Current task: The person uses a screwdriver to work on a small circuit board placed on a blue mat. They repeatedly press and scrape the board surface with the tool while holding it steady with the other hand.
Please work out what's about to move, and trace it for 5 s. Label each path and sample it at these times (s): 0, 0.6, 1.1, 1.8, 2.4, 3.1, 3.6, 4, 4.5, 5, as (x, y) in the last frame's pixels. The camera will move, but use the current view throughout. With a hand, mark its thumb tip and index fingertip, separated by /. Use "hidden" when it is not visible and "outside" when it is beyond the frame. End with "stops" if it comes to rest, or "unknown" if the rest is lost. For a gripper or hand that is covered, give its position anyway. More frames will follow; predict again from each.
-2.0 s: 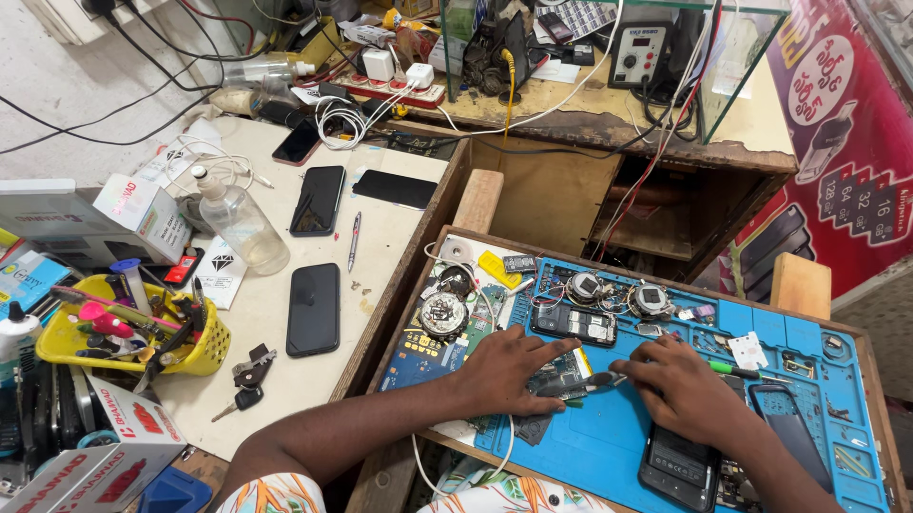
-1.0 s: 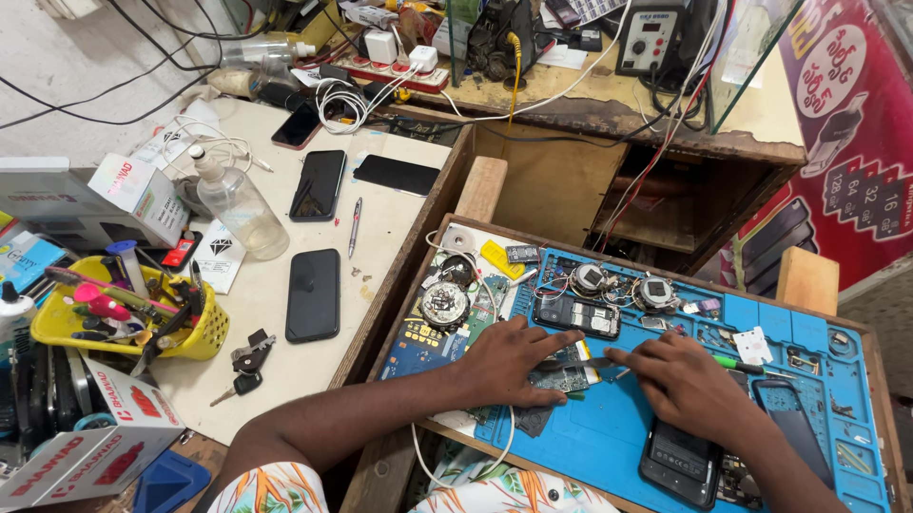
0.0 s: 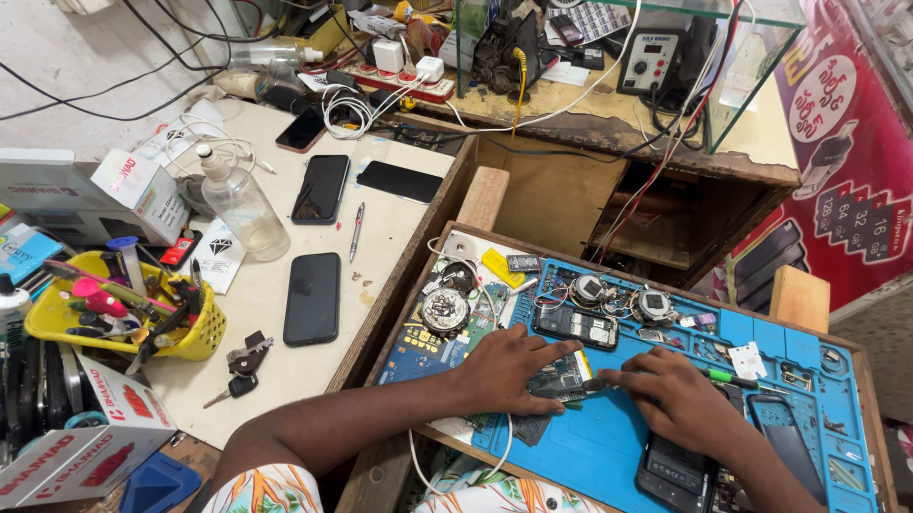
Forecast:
thin metal scraping tool: (593, 385) (619, 370) (624, 362) (621, 353) (624, 367) (617, 370) (594, 373) (592, 376) (589, 371) (590, 379)
right hand: (640, 401)/(600, 372) (667, 387)/(622, 358) (674, 384)/(634, 347) (666, 378)/(633, 340) (674, 386)/(631, 354) (667, 388)/(627, 358) (645, 395)/(599, 358) (642, 400)/(590, 366) stops

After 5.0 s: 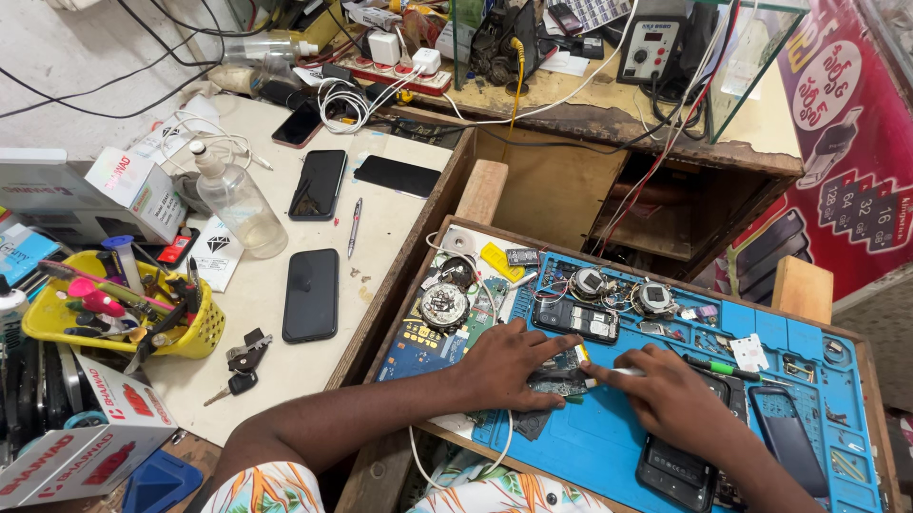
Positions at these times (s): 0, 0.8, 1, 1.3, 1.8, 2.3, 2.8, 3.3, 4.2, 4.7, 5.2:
thin metal scraping tool: (591, 373) (590, 367) (589, 366) (591, 360) (587, 373) (591, 378) (609, 363) (626, 352) (635, 355) (636, 362) (603, 374)
right hand: (636, 392)/(588, 362) (634, 395)/(584, 357) (623, 394)/(578, 355) (625, 390)/(580, 350) (619, 399)/(566, 365) (634, 397)/(581, 370) (661, 383)/(604, 350) (677, 374)/(629, 340) (691, 378)/(647, 341) (683, 375)/(643, 346) (649, 387)/(602, 360)

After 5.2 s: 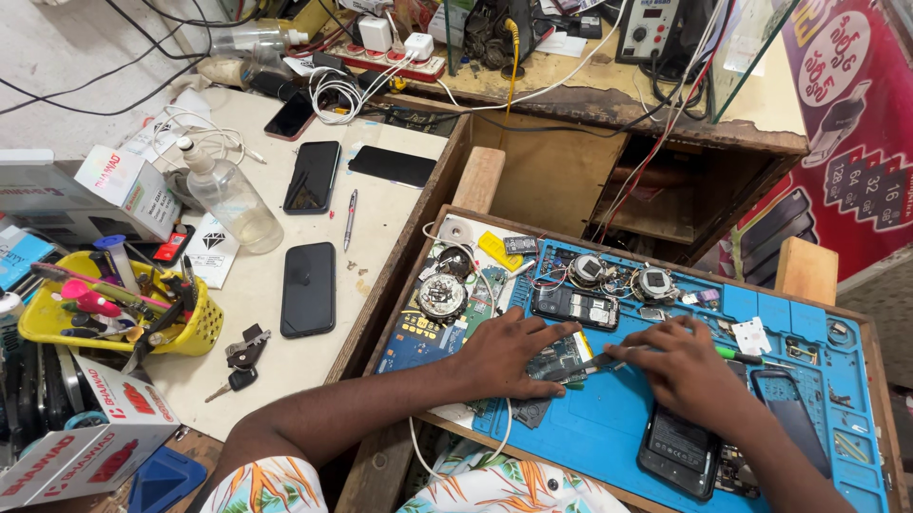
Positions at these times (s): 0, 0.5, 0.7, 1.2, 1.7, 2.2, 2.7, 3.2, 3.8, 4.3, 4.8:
thin metal scraping tool: (603, 359) (591, 365) (618, 346) (612, 346) (600, 349) (593, 352) (599, 351) (606, 348) (591, 357) (595, 353) (603, 343)
right hand: (650, 370)/(602, 345) (637, 381)/(592, 357) (671, 367)/(623, 331) (663, 369)/(613, 334) (655, 373)/(603, 335) (646, 374)/(596, 340) (651, 371)/(600, 338) (659, 364)/(605, 334) (644, 375)/(594, 346) (644, 371)/(597, 341) (659, 366)/(608, 329)

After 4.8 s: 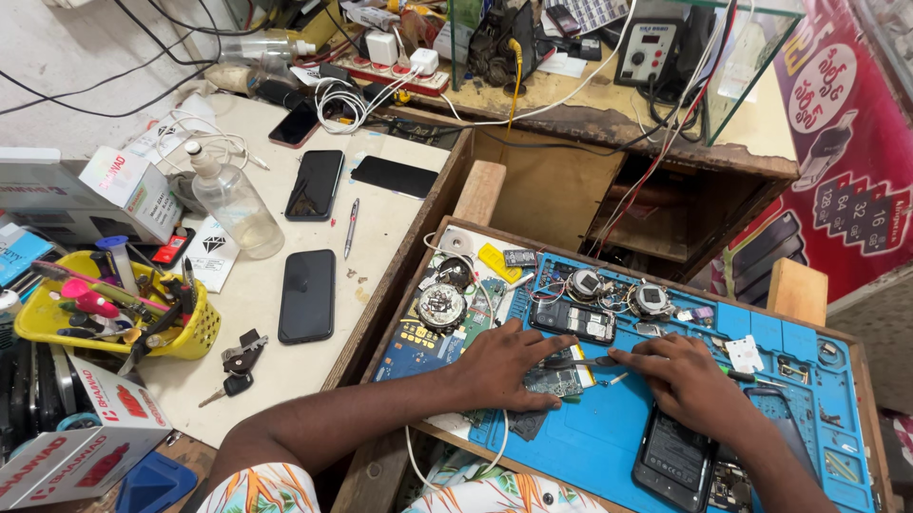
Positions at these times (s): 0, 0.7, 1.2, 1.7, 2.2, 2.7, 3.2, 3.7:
thin metal scraping tool: (603, 361) (606, 362) (607, 364) (623, 363) stops
right hand: (658, 385)/(608, 346) (658, 383)/(611, 349) (659, 384)/(613, 351) (679, 382)/(631, 346) (675, 384)/(624, 349) stops

